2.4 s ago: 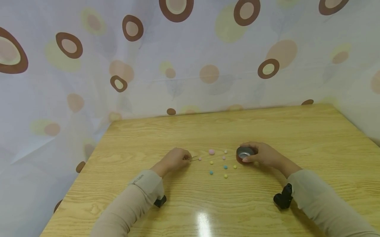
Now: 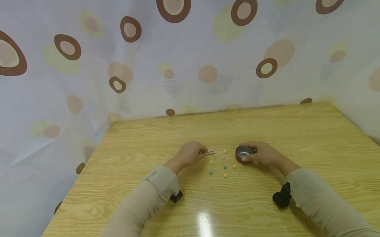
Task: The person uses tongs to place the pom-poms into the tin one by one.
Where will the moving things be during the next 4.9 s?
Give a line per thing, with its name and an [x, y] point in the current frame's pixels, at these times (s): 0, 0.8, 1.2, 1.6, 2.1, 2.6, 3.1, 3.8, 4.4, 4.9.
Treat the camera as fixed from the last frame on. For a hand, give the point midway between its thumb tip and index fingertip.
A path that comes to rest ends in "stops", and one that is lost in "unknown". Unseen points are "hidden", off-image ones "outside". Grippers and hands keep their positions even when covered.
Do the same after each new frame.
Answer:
small metal tongs: [207, 153] [224, 150] [230, 149] [233, 148] [234, 148] [231, 147] [224, 145] [211, 146] [208, 148] [206, 149]
small pink pom-pom: [214, 152] [230, 149] [237, 149] [240, 148] hidden hidden hidden hidden hidden hidden
left hand: [210, 153] [226, 150] [232, 149] [234, 148] [235, 147] [232, 147] [225, 144] [216, 147] [210, 148] [209, 149]

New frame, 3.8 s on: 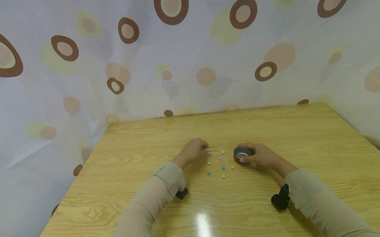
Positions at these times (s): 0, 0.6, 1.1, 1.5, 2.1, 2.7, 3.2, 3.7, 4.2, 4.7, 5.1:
small metal tongs: [209, 149] [205, 151] [203, 152] [204, 153] [203, 153] [206, 150] [213, 148] [221, 147] [228, 148] [231, 151] [231, 151]
large pink pom-pom: [210, 153] [210, 153] [210, 153] [209, 153] [209, 153] [212, 150] [218, 147] [228, 146] [235, 148] [238, 151] [237, 151]
left hand: [214, 149] [207, 151] [206, 152] [206, 152] [206, 153] [209, 149] [215, 147] [225, 147] [231, 149] stops

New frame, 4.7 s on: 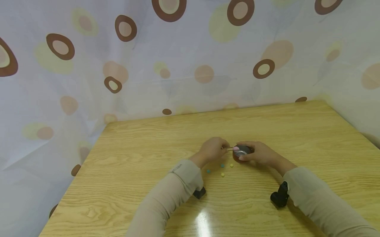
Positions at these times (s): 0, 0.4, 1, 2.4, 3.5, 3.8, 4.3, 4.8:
small metal tongs: [229, 149] [229, 149] [225, 148] [206, 155] [201, 161] [202, 161] [203, 158] [208, 154]
yellow pom-pom: [208, 161] [208, 161] [208, 161] [208, 161] [208, 161] [208, 161] [209, 158] [215, 153]
left hand: [231, 149] [231, 149] [227, 148] [208, 155] [204, 160] [204, 160] [205, 157] [211, 153]

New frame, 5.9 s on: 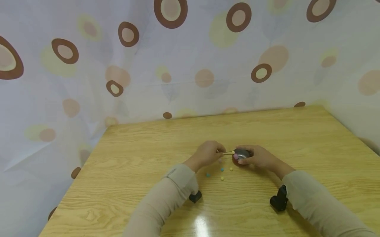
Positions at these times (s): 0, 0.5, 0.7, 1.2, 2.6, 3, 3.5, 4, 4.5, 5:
small metal tongs: [226, 153] [231, 151] [231, 152] [229, 152] [210, 162] [206, 166] [203, 172] [203, 173] [202, 174] [204, 167]
yellow pom-pom: [233, 152] [239, 152] [240, 155] stops
left hand: [228, 152] [233, 151] [233, 150] [230, 152] [212, 160] [208, 164] [205, 169] [204, 172] [205, 172] [207, 165]

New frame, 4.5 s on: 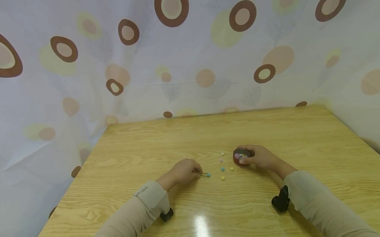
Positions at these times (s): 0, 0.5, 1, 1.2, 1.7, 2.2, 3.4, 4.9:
small metal tongs: [202, 174] [204, 167] [214, 158] [218, 156] [227, 153] [230, 154] [223, 157] [216, 173]
blue pom-pom: [208, 174] [211, 169] [221, 158] [225, 156] [234, 153] [237, 154] hidden hidden
left hand: [205, 172] [207, 165] [216, 157] [220, 155] [228, 153] [232, 153] [225, 156] [217, 171]

